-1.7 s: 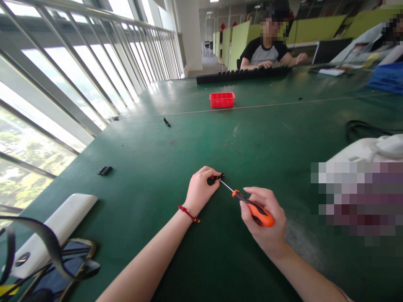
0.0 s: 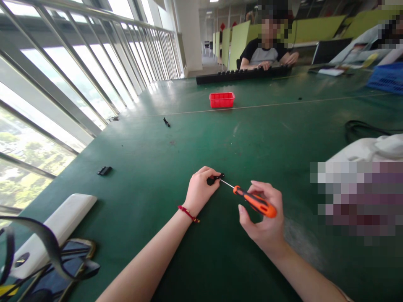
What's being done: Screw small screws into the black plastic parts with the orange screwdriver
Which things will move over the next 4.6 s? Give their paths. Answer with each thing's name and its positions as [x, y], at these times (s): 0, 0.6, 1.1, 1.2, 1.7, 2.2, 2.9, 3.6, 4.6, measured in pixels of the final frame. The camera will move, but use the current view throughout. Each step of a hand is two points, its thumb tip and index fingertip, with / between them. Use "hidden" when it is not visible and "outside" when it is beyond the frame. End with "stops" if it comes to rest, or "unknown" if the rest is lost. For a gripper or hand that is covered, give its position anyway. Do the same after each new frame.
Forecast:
orange and black screwdriver: [253, 200] [251, 204] [251, 210] [250, 207] [250, 211] [249, 210] [249, 209] [249, 211] [237, 194]
right hand: [242, 204]/[252, 185] [242, 205]/[250, 187] [238, 204]/[241, 194] [241, 204]/[246, 191] [238, 206]/[249, 190] [240, 203]/[242, 194] [240, 205]/[242, 196] [238, 206]/[239, 198] [232, 198]/[230, 192]

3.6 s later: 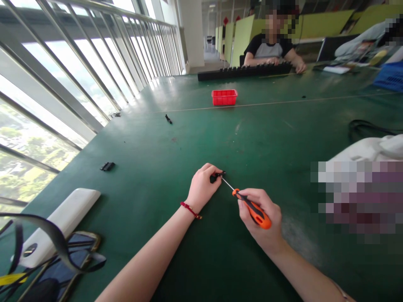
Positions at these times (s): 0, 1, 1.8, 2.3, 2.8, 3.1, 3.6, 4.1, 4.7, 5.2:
orange and black screwdriver: [251, 207] [239, 191] [238, 190] [237, 190] [242, 188] [241, 188] [239, 191] [242, 187] stops
flat black plastic part: [217, 175] [215, 172] [215, 172] [215, 171] [213, 168] [221, 190] [223, 192] [217, 173] [142, 174] [140, 173]
small black plastic block: hidden hidden hidden [221, 174] [221, 174] [221, 174] [221, 174] [220, 174] [145, 174] [145, 173]
left hand: [219, 177]/[223, 176] [217, 172]/[219, 172] [217, 174]/[220, 174] [219, 174]/[219, 172] [218, 172]/[217, 171] [222, 193]/[224, 193] [224, 195]/[227, 195] [217, 178]/[219, 178] [145, 175]/[143, 174] [141, 175]/[139, 175]
right hand: [240, 202]/[240, 195] [234, 195]/[231, 189] [232, 196]/[229, 189] [232, 196]/[229, 189] [235, 193]/[232, 187] [232, 194]/[230, 187] [231, 195]/[228, 193] [236, 192]/[232, 187] stops

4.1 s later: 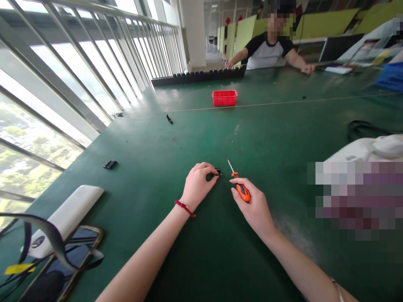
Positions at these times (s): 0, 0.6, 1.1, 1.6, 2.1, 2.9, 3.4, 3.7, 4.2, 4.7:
orange and black screwdriver: [239, 185] [239, 187] [238, 187] [239, 187] [239, 187] [251, 196] [250, 197] [250, 197] [251, 197] [251, 194]
flat black plastic part: [216, 172] [144, 172] [142, 171] [142, 171] [143, 170] [215, 171] [215, 172] [217, 174] [219, 173] [216, 171]
small black plastic block: [219, 173] [147, 171] [146, 171] [146, 172] [147, 171] hidden hidden hidden hidden hidden
left hand: [216, 176]/[218, 176] [146, 173]/[144, 172] [142, 173]/[141, 172] [143, 173]/[141, 172] [144, 172]/[143, 172] [218, 174]/[223, 170] [218, 175]/[222, 171] [219, 176]/[223, 172] [218, 175]/[222, 173] [217, 168]/[218, 170]
right hand: [233, 190]/[230, 185] [233, 192]/[229, 187] [233, 192]/[229, 187] [233, 192]/[228, 187] [233, 192]/[229, 187] [243, 192]/[242, 191] [243, 193]/[242, 194] [242, 193]/[241, 195] [242, 193]/[241, 195] [243, 192]/[243, 191]

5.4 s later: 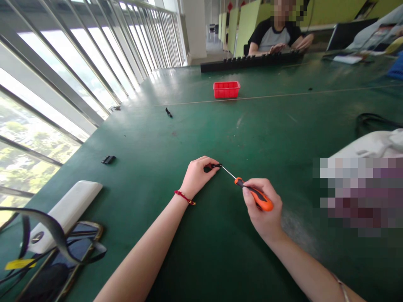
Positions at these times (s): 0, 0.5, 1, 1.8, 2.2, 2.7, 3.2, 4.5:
right hand: [245, 189]/[245, 189] [245, 188]/[245, 188] [247, 188]/[259, 174] [247, 192]/[260, 175] [250, 189]/[261, 175] [249, 188]/[260, 173] [246, 188]/[248, 182] [246, 190]/[260, 174]

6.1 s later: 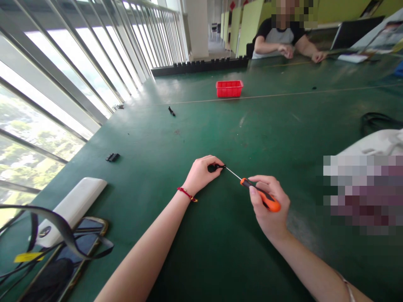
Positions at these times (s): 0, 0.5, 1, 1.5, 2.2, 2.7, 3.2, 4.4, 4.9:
orange and black screwdriver: [259, 193] [259, 189] [260, 183] [260, 186] [259, 191] [262, 188] stops
right hand: [248, 187]/[250, 180] [250, 187]/[256, 177] [250, 188]/[263, 173] [249, 186]/[264, 172] [250, 185]/[254, 179] [256, 182]/[259, 175] [253, 183]/[261, 173] stops

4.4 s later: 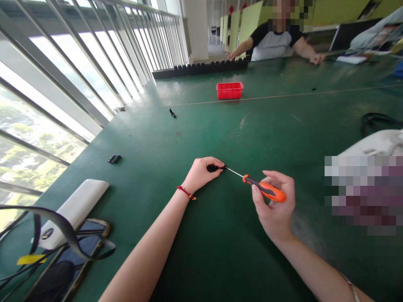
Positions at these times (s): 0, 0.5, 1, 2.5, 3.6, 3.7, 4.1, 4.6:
orange and black screwdriver: [262, 187] [264, 189] [263, 191] [262, 192] [264, 185] [264, 185] [259, 196] [257, 197]
right hand: [253, 187]/[264, 175] [253, 186]/[266, 173] [253, 185]/[258, 181] [255, 186]/[260, 179] [256, 186]/[266, 174] [255, 187]/[265, 172] [253, 191]/[251, 193] [250, 194]/[248, 194]

